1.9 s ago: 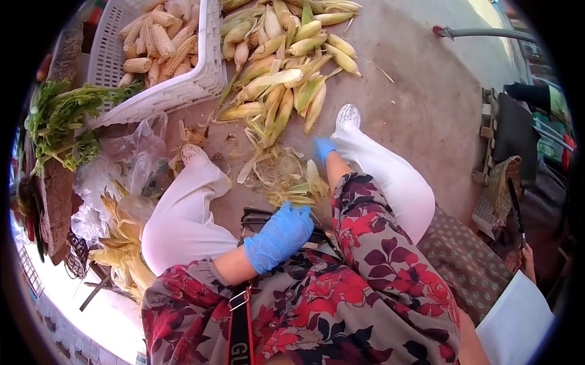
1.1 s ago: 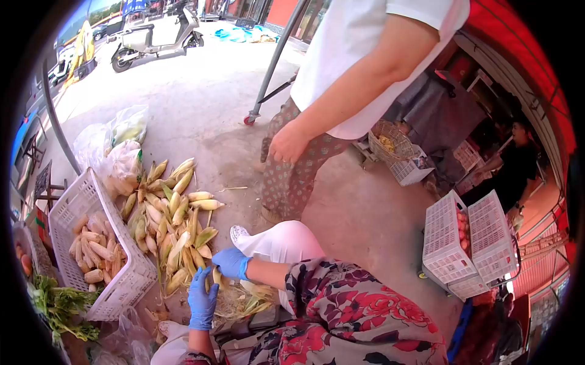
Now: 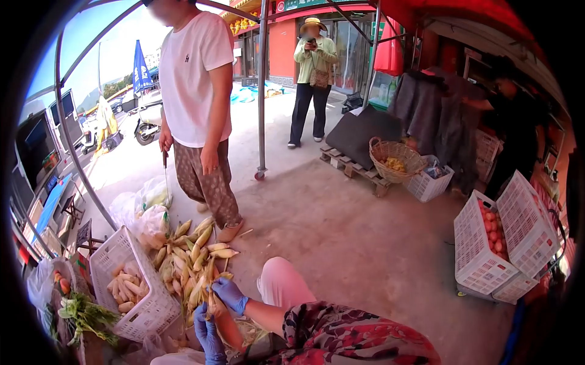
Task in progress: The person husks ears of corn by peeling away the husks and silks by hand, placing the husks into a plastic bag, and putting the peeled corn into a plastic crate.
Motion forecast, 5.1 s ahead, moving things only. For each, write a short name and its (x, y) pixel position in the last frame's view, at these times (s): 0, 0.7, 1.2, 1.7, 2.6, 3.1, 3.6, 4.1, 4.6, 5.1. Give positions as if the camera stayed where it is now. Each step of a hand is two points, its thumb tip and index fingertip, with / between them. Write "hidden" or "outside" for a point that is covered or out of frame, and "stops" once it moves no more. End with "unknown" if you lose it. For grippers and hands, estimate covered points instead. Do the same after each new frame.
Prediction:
pale ear of corn: (224, 321) (227, 267) (204, 268) (183, 292) (207, 307) (193, 314) (194, 317) (210, 309) (222, 302) hidden
bunch of pale corn husks: hidden (223, 305) (218, 309) (198, 318) (179, 291) hidden hidden hidden hidden hidden
left hand: (207, 315)/(208, 314) (208, 310)/(195, 298) (196, 290)/(196, 282) (148, 299)/(161, 290) (172, 326)/(185, 326) (172, 338)/(170, 334) (172, 333)/(168, 327) (174, 338)/(176, 329) (209, 337)/(207, 329) (188, 326)/(182, 316)
right hand: (210, 285)/(210, 288) (224, 221)/(217, 233) (202, 250)/(208, 260) (207, 288)/(208, 301) (163, 284)/(161, 271) (126, 352)/(123, 347) (159, 310)/(162, 319) (146, 356)/(131, 326) (184, 298)/(190, 306) (189, 309)/(192, 307)

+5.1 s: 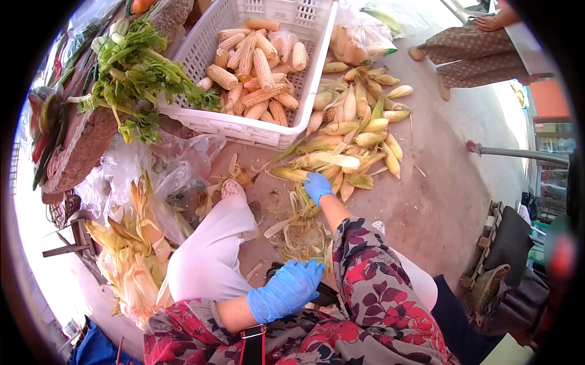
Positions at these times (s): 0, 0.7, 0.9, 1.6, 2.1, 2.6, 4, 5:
yellow ear of corn: (292, 174) (337, 172) (359, 226) (360, 299) (376, 302) (402, 298) (364, 281) (293, 289)
left hand: (314, 295)/(320, 267) (319, 251)/(311, 218) (354, 260)/(348, 212) (339, 309)/(354, 309) (373, 334)/(377, 334) (409, 353)/(395, 319) (350, 316)/(351, 298) (292, 326)/(289, 296)
right hand: (304, 181)/(309, 178) (328, 205)/(332, 189) (343, 279)/(353, 250) (371, 336)/(359, 314) (409, 302)/(398, 288) (433, 307)/(416, 299) (334, 319)/(339, 312) (289, 338)/(318, 310)

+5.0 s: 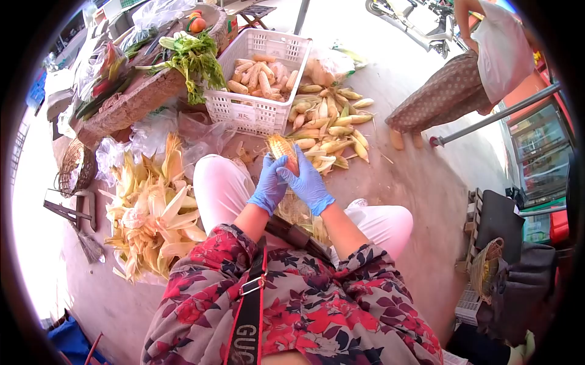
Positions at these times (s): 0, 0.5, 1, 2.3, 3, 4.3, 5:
yellow ear of corn: (283, 153) (298, 172) (331, 155) hidden hidden hidden hidden
pinkish ear of corn: hidden hidden hidden (336, 143) (323, 128) (361, 194) (340, 155)
left hand: (283, 157)/(281, 146) (275, 144)/(278, 142) (329, 183)/(321, 152) (309, 183)/(318, 179) (326, 123)/(323, 112) (348, 214)/(350, 213) (344, 152)/(346, 151)
right hand: (281, 171)/(299, 147) (292, 178)/(303, 148) (344, 153)/(333, 146) (330, 146)/(333, 153) (311, 152)/(321, 143) (386, 164)/(385, 164) (391, 159)/(386, 168)

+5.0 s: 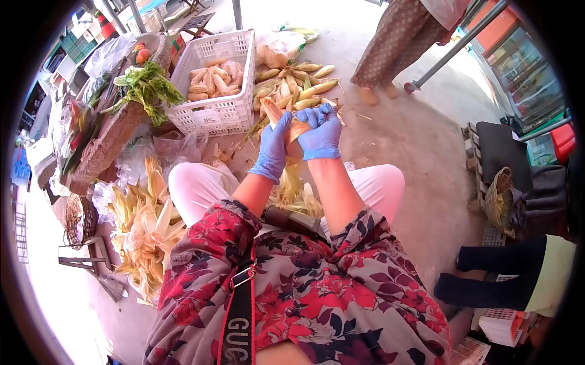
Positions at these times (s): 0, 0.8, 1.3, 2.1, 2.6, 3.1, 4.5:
pinkish ear of corn: (280, 119) (259, 122) (259, 132) (248, 166) (230, 158) (215, 151) hidden
bunch of peach-colored corn husks: hidden (281, 176) (297, 189) (278, 152) (99, 189) (127, 216) (127, 216)
left hand: (283, 114)/(290, 114) (250, 104)/(265, 108) (268, 127)/(267, 126) (255, 166)/(260, 157) (222, 173)/(226, 169) (211, 149)/(225, 141) (154, 305)/(155, 305)
right hand: (333, 104)/(327, 113) (263, 146)/(262, 128) (268, 170)/(269, 160) (261, 167)/(256, 150) (87, 234)/(66, 189) (203, 157)/(209, 138) (161, 182)/(162, 181)

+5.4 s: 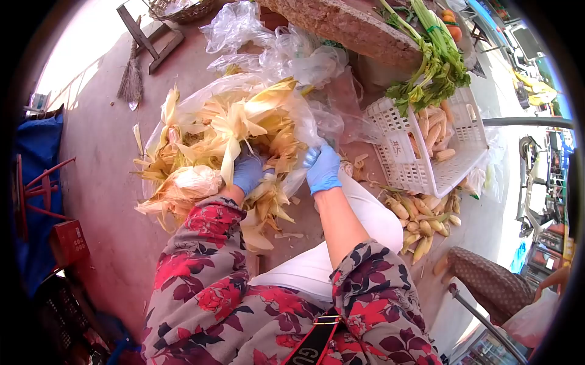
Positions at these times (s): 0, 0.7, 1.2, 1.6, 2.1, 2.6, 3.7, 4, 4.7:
clear plastic bag of corn husks: (229, 155) (236, 154) (231, 157) (238, 150) (238, 144) (225, 159) (236, 159) (244, 156) (243, 164)
left hand: (273, 167)/(270, 151) (277, 117)/(271, 95) (246, 159)/(249, 158) (250, 159)/(251, 156) (234, 107)/(230, 104) (172, 99)/(178, 93) (190, 203)/(167, 186) (241, 238)/(238, 228) (231, 238)/(228, 234)
right hand: (318, 141)/(318, 147) (343, 122)/(346, 119) (327, 108)/(330, 97) (333, 83)/(332, 85) (328, 107)/(324, 107) (294, 150)/(301, 127) (270, 158)/(282, 134) (275, 218)/(273, 208) (242, 213)/(245, 192)

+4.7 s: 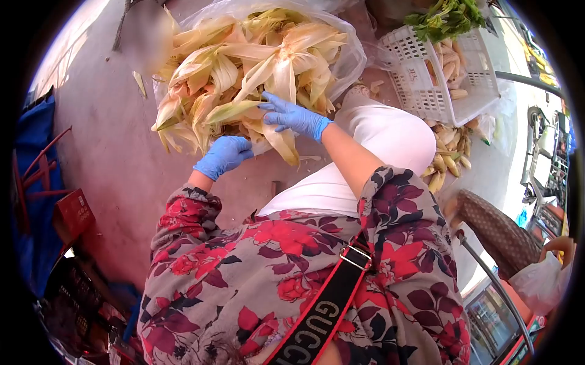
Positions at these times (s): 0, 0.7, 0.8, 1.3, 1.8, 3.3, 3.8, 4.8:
clear plastic bag of corn husks: (256, 80) (252, 70) (252, 65) (270, 61) (306, 42) stops
bunch of husk scraps and corn silk: hidden hidden hidden hidden (408, 184) (352, 180) (365, 148) (485, 160)
left hand: (247, 155)/(243, 152) (204, 153)/(205, 133) (181, 129)/(179, 121) (211, 132)/(202, 127) (356, 89)/(363, 82) (428, 213)/(429, 209) (429, 195)/(430, 191) (441, 207)/(448, 191)
right hand: (265, 115)/(264, 99) (306, 131)/(305, 131) (317, 123)/(319, 121) (370, 67)/(375, 66) (486, 187)/(483, 184) (363, 195)/(365, 209) (370, 147)/(369, 154) (464, 155)/(470, 155)

